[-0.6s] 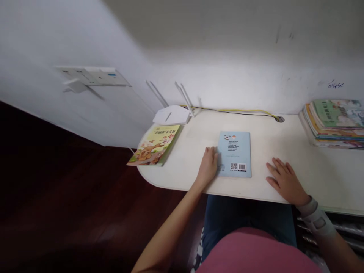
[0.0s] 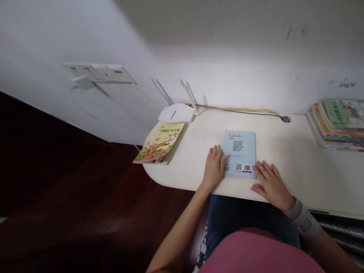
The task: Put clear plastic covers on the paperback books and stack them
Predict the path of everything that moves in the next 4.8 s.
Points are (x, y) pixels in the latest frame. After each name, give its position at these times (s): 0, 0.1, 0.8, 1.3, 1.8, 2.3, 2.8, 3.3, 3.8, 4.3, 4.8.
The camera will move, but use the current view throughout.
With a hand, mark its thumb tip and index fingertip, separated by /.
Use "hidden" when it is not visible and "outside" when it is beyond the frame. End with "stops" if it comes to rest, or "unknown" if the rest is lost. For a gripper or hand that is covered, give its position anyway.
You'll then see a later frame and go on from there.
light blue paperback book: (239, 154) (239, 153) (240, 150) (251, 155) (243, 155) (246, 158) (247, 163) stops
clear plastic book cover: (259, 155) (259, 155) (259, 155) (259, 155) (259, 155) (263, 159) (261, 162) stops
left hand: (224, 157)/(222, 149) (226, 156)/(223, 147) (227, 153)/(226, 144) (280, 185)/(279, 163) (270, 180)/(270, 164) (276, 185)/(275, 166) (274, 190)/(275, 172) (273, 189)/(275, 173) (284, 158)/(278, 143) (284, 157)/(277, 143) (281, 160)/(277, 144)
right hand: (252, 187)/(252, 168) (253, 187)/(252, 168) (252, 183)/(251, 168) (278, 187)/(282, 179) (281, 185)/(284, 168) (281, 187)/(284, 167) (285, 176)/(289, 160) (285, 177)/(288, 160) (280, 157)/(281, 146) stops

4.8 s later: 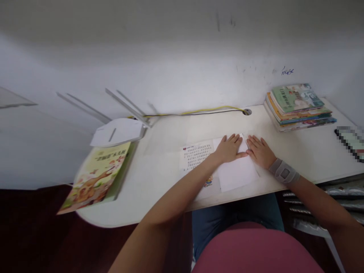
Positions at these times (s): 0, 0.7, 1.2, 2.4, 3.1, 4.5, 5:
light blue paperback book: (217, 165) (217, 163) (219, 163) (226, 160) (229, 160) (264, 155) (257, 156)
clear plastic book cover: (219, 165) (219, 164) (219, 165) (218, 163) (222, 163) (244, 169) (233, 168)
left hand: (248, 154)/(243, 139) (243, 153)/(237, 137) (243, 164)/(235, 145) (198, 170)/(188, 157) (200, 174)/(194, 161) (216, 155)/(216, 160) (228, 171)/(224, 158)
right hand: (248, 151)/(246, 141) (246, 153)/(247, 138) (247, 152)/(247, 141) (227, 173)/(224, 157) (218, 190)/(216, 166) (277, 152)/(271, 141) (276, 154)/(278, 143)

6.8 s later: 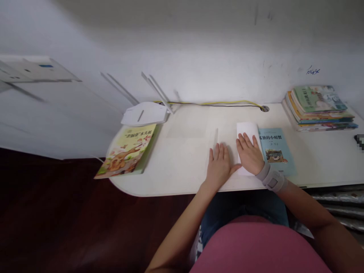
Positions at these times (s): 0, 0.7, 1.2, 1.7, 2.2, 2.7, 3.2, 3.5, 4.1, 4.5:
left hand: (240, 164)/(226, 147) (245, 166)/(231, 149) (246, 166)/(231, 149) (247, 166)/(231, 148) (245, 166)/(231, 149) (240, 166)/(229, 149) (240, 167)/(230, 148) (240, 167)/(230, 148) (240, 166)/(230, 147) (228, 166)/(218, 150)
right hand: (238, 152)/(236, 141) (246, 138)/(246, 125) (244, 139)/(244, 133) (244, 140)/(244, 133) (242, 142)/(244, 130) (246, 152)/(247, 136) (244, 153)/(245, 137) (244, 152)/(245, 136) (243, 151)/(243, 135) (243, 153)/(246, 137)

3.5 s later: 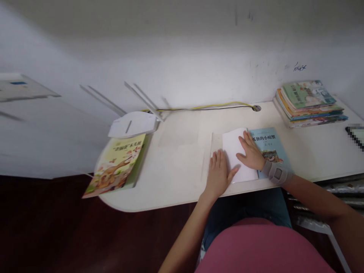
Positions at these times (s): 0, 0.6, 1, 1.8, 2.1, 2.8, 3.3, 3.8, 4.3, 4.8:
light blue paperback book: (254, 155) (253, 154) (252, 155) (251, 156) (250, 156) (242, 154) (255, 152) (251, 150) (245, 145) (244, 144)
clear plastic book cover: (247, 155) (246, 156) (246, 157) (245, 156) (246, 157) (236, 157) (256, 149) (253, 145) (245, 141) (244, 142)
left hand: (236, 170)/(224, 151) (235, 169)/(224, 151) (223, 171)/(212, 155) (225, 172)/(213, 155) (218, 167)/(204, 153) (210, 169)/(213, 172) (247, 154)/(239, 138) (239, 123)/(236, 127) (224, 129)/(223, 123) (250, 144)/(243, 131)
right hand: (239, 154)/(238, 137) (237, 153)/(236, 137) (237, 156)/(239, 139) (235, 157)/(238, 142) (234, 160)/(237, 146) (250, 178)/(240, 168) (274, 150)/(267, 149) (277, 135)/(275, 136) (258, 126)/(256, 126) (248, 131)/(246, 122)

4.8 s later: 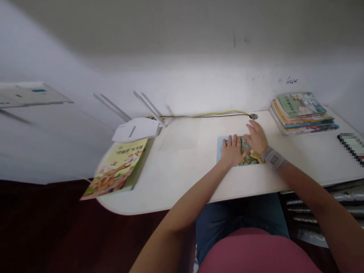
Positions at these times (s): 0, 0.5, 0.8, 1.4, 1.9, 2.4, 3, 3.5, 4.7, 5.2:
light blue paperback book: (241, 150) (243, 150) (240, 150) (240, 150) (238, 148) (238, 146) (238, 146) (242, 150) (241, 149) (267, 111)
clear plastic book cover: (241, 148) (243, 149) (240, 149) (240, 148) (238, 147) (238, 145) (238, 146) (242, 150) (241, 149) (267, 111)
left hand: (246, 150)/(240, 138) (235, 146)/(230, 137) (240, 150)/(238, 137) (227, 145)/(223, 137) (221, 138)/(216, 129) (225, 138)/(222, 136) (222, 135)/(220, 134) (241, 143)/(239, 136) (224, 146)/(221, 149) (243, 123)/(241, 121)
right hand: (245, 137)/(243, 129) (249, 146)/(249, 136) (233, 150)/(233, 137) (248, 143)/(245, 138) (248, 143)/(246, 137) (256, 135)/(254, 132) (258, 131)/(257, 133) (250, 139)/(248, 136) (251, 144)/(250, 137) (259, 139)/(255, 136)

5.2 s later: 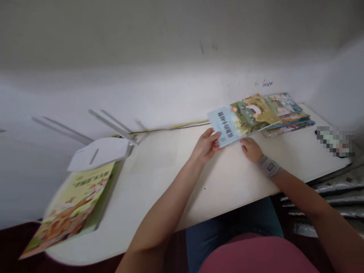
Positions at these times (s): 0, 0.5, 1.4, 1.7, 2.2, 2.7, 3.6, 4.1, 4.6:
light blue paperback book: (243, 120) (256, 115) (273, 107) stops
yellow paperback book: (74, 206) (74, 206) (74, 206) (74, 206) (74, 206) (74, 206) (71, 208) (43, 232) (137, 198)
clear plastic book cover: (243, 120) (256, 115) (273, 107) stops
clear plastic book cover: (156, 157) (156, 157) (158, 155) (156, 154) (153, 148) (192, 145) (223, 166) stops
right hand: (243, 145)/(239, 142) (241, 146)/(238, 144) (243, 147)/(239, 145) (243, 148)/(240, 144) (234, 154)/(233, 145) (247, 155)/(237, 148) (223, 198)/(217, 184) (221, 201)/(214, 189) (220, 197)/(214, 182)

